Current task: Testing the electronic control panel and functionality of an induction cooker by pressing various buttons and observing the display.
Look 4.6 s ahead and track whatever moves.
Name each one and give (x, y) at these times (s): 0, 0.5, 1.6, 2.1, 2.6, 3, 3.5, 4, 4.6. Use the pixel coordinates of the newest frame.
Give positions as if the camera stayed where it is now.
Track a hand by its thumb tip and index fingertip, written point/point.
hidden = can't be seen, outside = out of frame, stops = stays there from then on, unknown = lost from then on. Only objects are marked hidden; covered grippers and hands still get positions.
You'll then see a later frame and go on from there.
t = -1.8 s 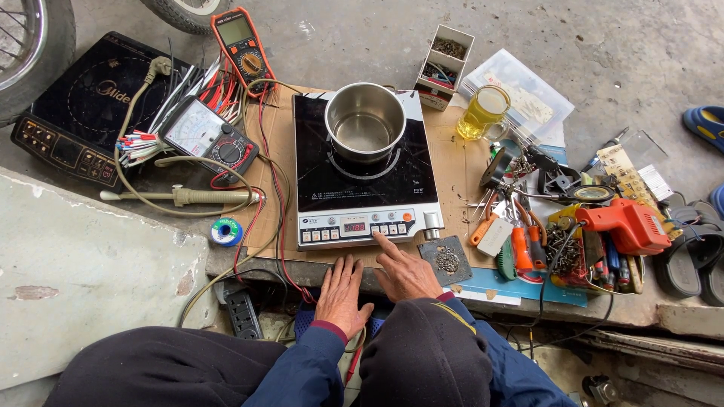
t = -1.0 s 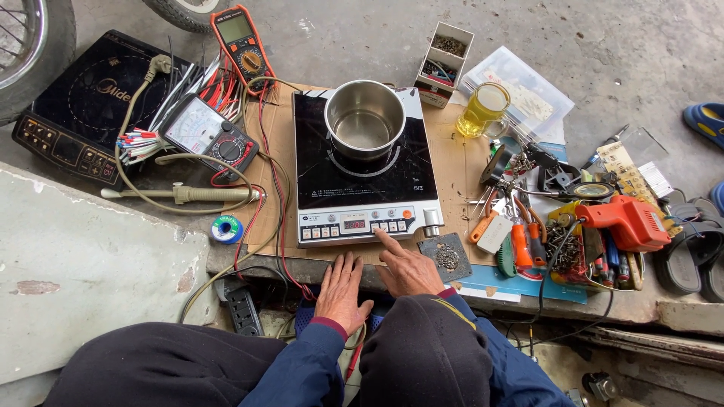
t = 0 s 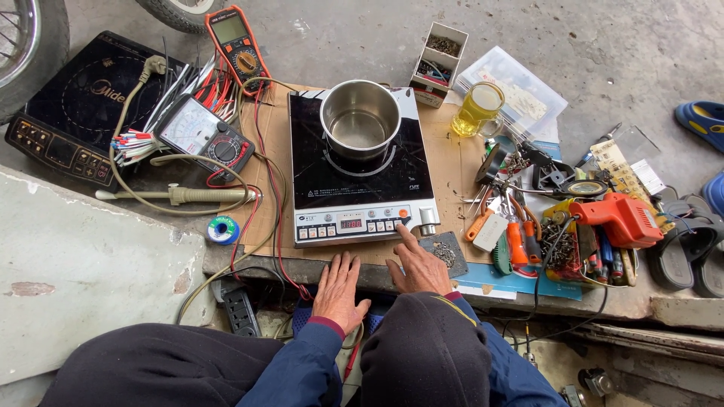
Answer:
left hand: (368, 303)/(355, 259) (364, 304)/(354, 260) (365, 304)/(354, 260) (364, 303)/(355, 260) (365, 304)/(355, 259) (364, 304)/(354, 260) (321, 260)/(316, 251) (293, 237)/(289, 237) (289, 235)/(297, 230)
right hand: (391, 264)/(400, 256) (392, 266)/(403, 261) (391, 257)/(406, 243) (391, 252)/(406, 241) (388, 252)/(406, 238) (391, 256)/(407, 242) (407, 244)/(413, 242) (444, 228)/(443, 230) (436, 229)/(430, 231)

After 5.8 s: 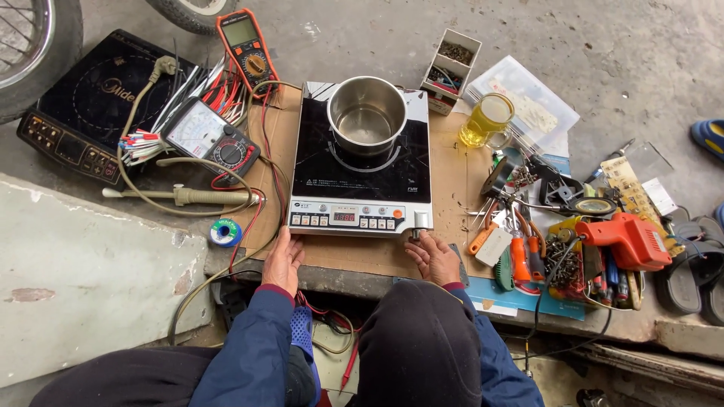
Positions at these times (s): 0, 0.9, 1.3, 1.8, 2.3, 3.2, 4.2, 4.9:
left hand: (286, 225)/(284, 225) (289, 228)/(290, 224) (296, 232)/(294, 227) (299, 235)/(296, 229) (298, 237)/(297, 232) (298, 239)/(297, 234) (298, 239)/(298, 233) (300, 233)/(300, 229)
right hand: (423, 232)/(426, 235) (418, 236)/(429, 239) (433, 231)/(427, 234) (437, 233)/(436, 236) (429, 237)/(437, 240) (430, 237)/(435, 240) (430, 237)/(436, 239) (399, 249)/(403, 245)

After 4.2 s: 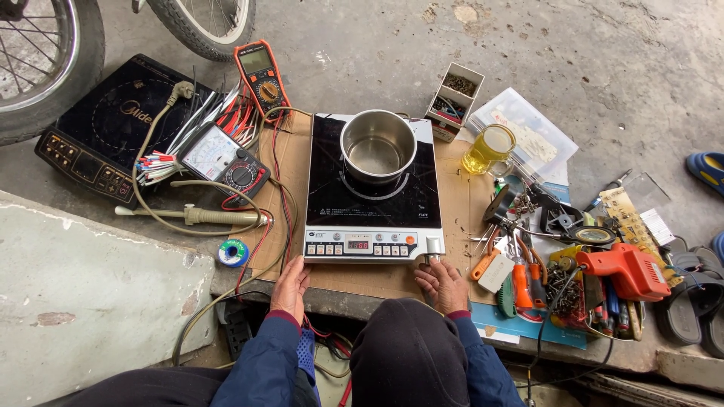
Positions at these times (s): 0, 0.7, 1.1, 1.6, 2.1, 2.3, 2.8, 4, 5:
right hand: (433, 258)/(439, 260) (404, 271)/(407, 266) (403, 265)/(409, 251) (401, 268)/(405, 264) (400, 276)/(406, 271) (402, 281)/(407, 275) (391, 282)/(396, 276) stops

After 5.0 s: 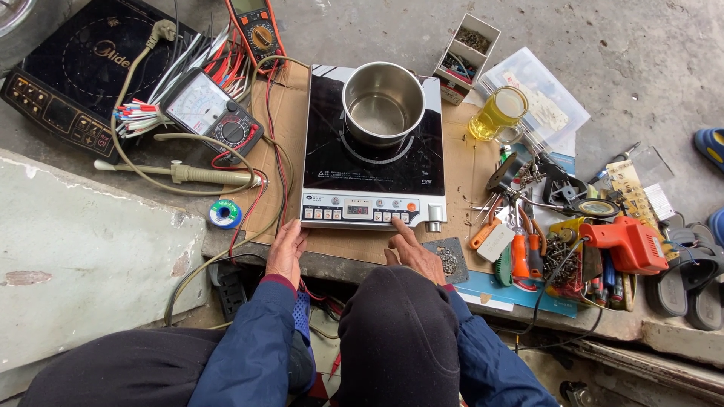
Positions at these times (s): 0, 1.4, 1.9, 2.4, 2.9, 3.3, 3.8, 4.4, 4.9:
right hand: (390, 253)/(394, 249) (432, 228)/(442, 231) (433, 241)/(440, 244) (431, 326)/(433, 323) (445, 357)/(439, 356) (406, 263)/(396, 267) (564, 261)/(546, 247) (429, 256)/(423, 259) (409, 240)/(414, 229)

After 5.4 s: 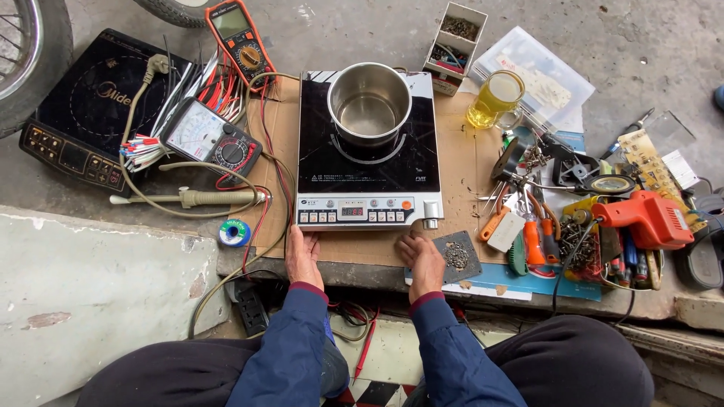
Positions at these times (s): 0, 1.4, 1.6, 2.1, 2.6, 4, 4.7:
right hand: (418, 237)/(414, 229) (438, 217)/(427, 223) (432, 217)/(427, 223) (428, 218)/(425, 225) (426, 222)/(427, 228) (425, 222)/(429, 228) (418, 221)/(420, 229)

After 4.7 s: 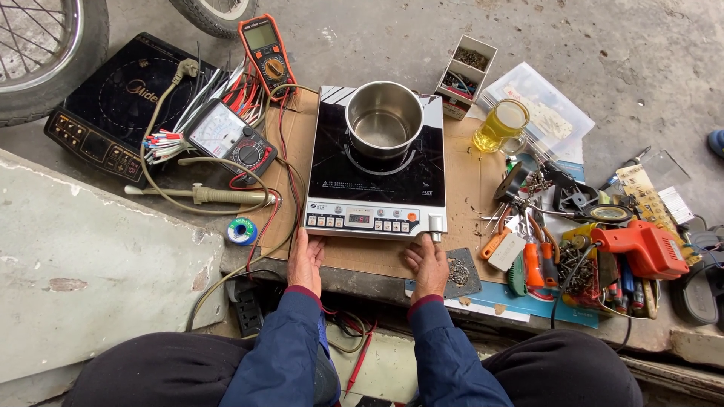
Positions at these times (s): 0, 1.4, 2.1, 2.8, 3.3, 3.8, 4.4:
right hand: (426, 232)/(427, 241) (402, 224)/(404, 234) (431, 229)/(437, 237) (443, 230)/(439, 235) stops

